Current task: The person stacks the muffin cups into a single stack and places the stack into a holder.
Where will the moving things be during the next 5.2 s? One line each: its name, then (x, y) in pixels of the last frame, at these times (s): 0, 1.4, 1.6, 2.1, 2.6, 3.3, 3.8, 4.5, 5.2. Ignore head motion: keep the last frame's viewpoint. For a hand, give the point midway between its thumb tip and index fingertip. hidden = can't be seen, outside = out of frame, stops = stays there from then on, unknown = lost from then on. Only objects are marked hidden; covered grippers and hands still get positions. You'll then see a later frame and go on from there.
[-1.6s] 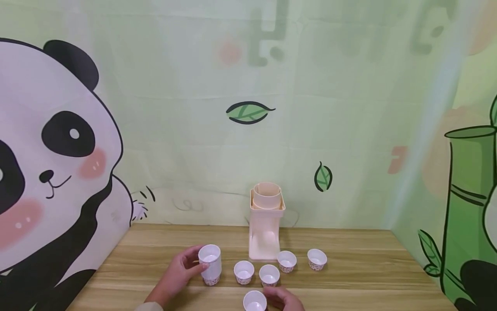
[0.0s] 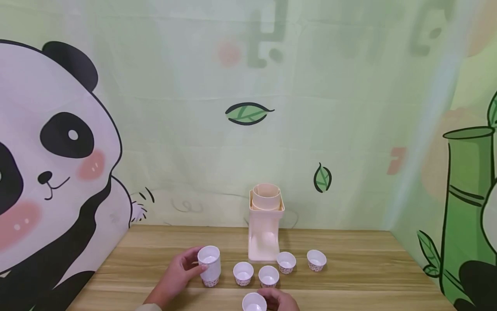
white patterned muffin cup: hidden (249, 290) (245, 283) (234, 264) (224, 250) (213, 246) (208, 248) (208, 255) (208, 256)

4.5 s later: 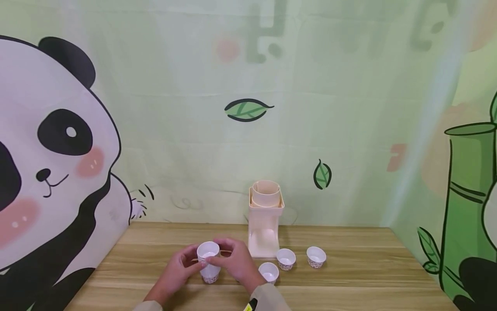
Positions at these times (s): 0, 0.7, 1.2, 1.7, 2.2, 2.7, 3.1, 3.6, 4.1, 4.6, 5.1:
right hand: (210, 241) (210, 241) (210, 241) (217, 242) (237, 239) (261, 240) (281, 237) (300, 237) (306, 240) (306, 245) (305, 246)

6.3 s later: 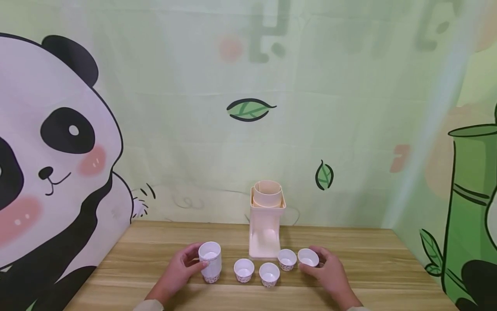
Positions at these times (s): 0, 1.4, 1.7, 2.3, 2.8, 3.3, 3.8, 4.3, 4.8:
white patterned muffin cup: (308, 259) (275, 256) (266, 254) (248, 250) (236, 246) (226, 243) (217, 242) (211, 243) (210, 247)
right hand: (297, 249) (266, 246) (257, 244) (243, 239) (233, 236) (225, 233) (217, 233) (211, 233) (210, 238)

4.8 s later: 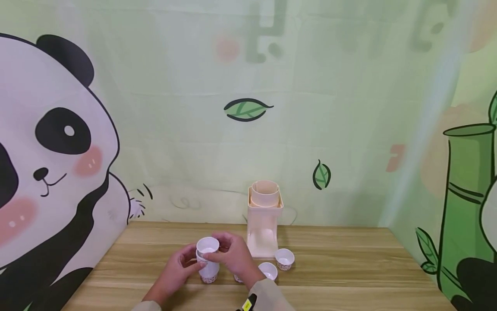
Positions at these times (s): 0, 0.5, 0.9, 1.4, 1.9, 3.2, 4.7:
right hand: (208, 238) (208, 241) (208, 241) (207, 242) (209, 242) (257, 237) (278, 249)

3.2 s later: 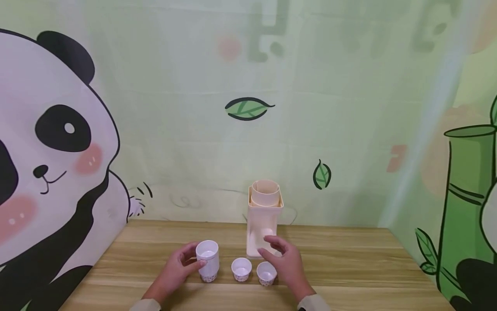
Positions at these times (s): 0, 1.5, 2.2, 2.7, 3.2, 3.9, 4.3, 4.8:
white patterned muffin cup: hidden (284, 258) (284, 258) (283, 255) (273, 252) (253, 250) (236, 247) (221, 241)
right hand: (257, 237) (277, 249) (278, 249) (275, 246) (267, 242) (249, 240) (235, 237) (221, 231)

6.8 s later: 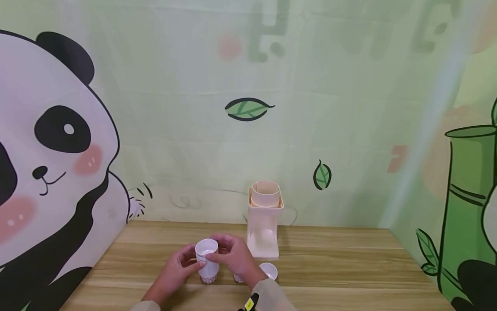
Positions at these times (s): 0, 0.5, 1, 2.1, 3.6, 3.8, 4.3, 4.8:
white patterned muffin cup: (269, 272) (269, 272) (269, 272) (269, 272) (266, 275) (266, 274) (267, 272) (258, 257)
right hand: (209, 239) (208, 239) (208, 240) (227, 242) (260, 263) (261, 263) (261, 262) (254, 247)

